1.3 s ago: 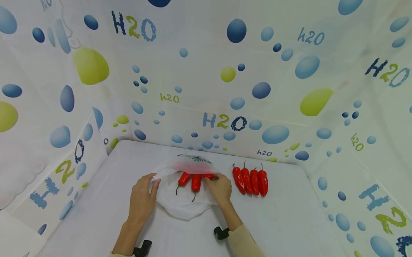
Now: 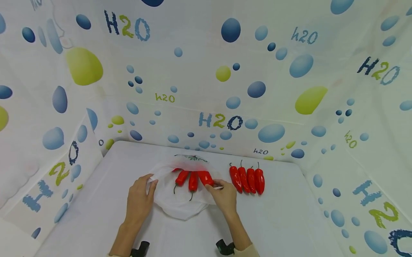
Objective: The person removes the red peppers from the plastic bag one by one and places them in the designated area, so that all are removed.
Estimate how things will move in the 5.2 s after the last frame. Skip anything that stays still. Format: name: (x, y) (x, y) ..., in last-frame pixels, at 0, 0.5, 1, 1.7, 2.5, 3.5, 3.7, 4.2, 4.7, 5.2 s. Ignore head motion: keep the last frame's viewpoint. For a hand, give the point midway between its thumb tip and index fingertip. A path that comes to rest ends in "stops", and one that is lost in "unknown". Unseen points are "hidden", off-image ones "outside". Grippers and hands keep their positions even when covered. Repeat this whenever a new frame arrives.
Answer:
red pepper: (205, 177) (208, 179) (213, 180) (223, 184) (238, 187) (255, 192) (259, 195) (262, 198) (264, 201) (263, 203)
right hand: (204, 183) (207, 185) (213, 189) (223, 194) (238, 199) (255, 205) (258, 206) (261, 209) (262, 212) (263, 214)

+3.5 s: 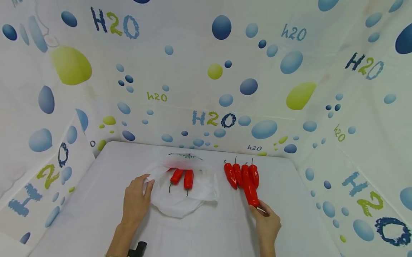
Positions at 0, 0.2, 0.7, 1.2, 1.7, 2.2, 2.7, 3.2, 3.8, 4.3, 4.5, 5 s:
red pepper: (249, 189) (252, 192) (256, 195) (257, 198) (257, 200) (256, 202) (256, 203) (255, 207) stops
right hand: (250, 201) (252, 203) (255, 205) (256, 208) (257, 211) (256, 211) (255, 205) (242, 193) (224, 183) (210, 182) (208, 180) (200, 182)

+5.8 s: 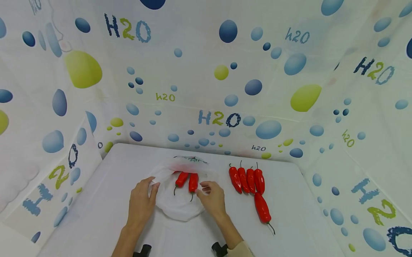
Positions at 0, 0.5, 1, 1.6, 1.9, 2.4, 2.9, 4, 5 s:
red pepper: (193, 182) (193, 182) (193, 182) (195, 182) (195, 182) (197, 180) (198, 180) (209, 180) (224, 183)
right hand: (193, 186) (189, 186) (189, 187) (191, 187) (192, 186) (194, 183) (195, 183) (207, 187) (222, 192)

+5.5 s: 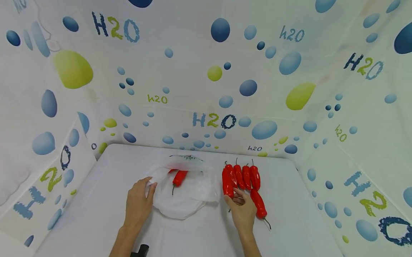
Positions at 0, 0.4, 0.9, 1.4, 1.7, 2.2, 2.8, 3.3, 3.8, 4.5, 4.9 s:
red pepper: (227, 183) (234, 186) (240, 189) (244, 193) (247, 195) (249, 198) (250, 201) (250, 203) (248, 204) stops
right hand: (225, 192) (232, 195) (238, 197) (242, 201) (245, 204) (246, 207) (248, 211) (249, 213) (249, 209) (236, 194) (226, 188)

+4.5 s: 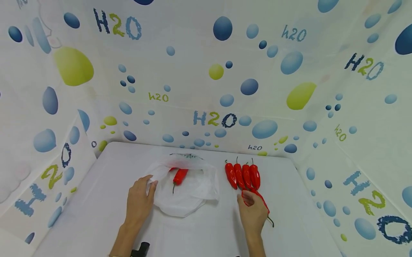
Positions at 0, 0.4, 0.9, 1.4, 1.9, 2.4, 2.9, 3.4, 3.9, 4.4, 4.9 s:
right hand: (236, 192) (226, 187) (215, 182) (201, 182) (196, 179) (190, 178) (181, 178) (177, 178) (176, 182) stops

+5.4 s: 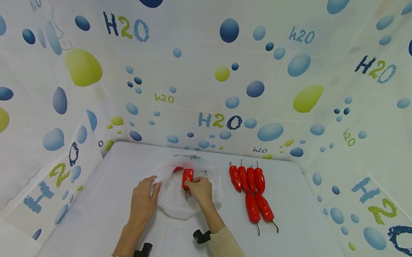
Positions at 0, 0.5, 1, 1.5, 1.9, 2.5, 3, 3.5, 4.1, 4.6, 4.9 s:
red pepper: (187, 178) (189, 177) (191, 177) (193, 176) (196, 176) (200, 177) (206, 178) (211, 180) (218, 183) (225, 186) (230, 189)
right hand: (184, 181) (185, 180) (187, 181) (189, 182) (192, 182) (196, 184) (201, 185) (207, 188) (213, 190) (221, 194) (225, 196)

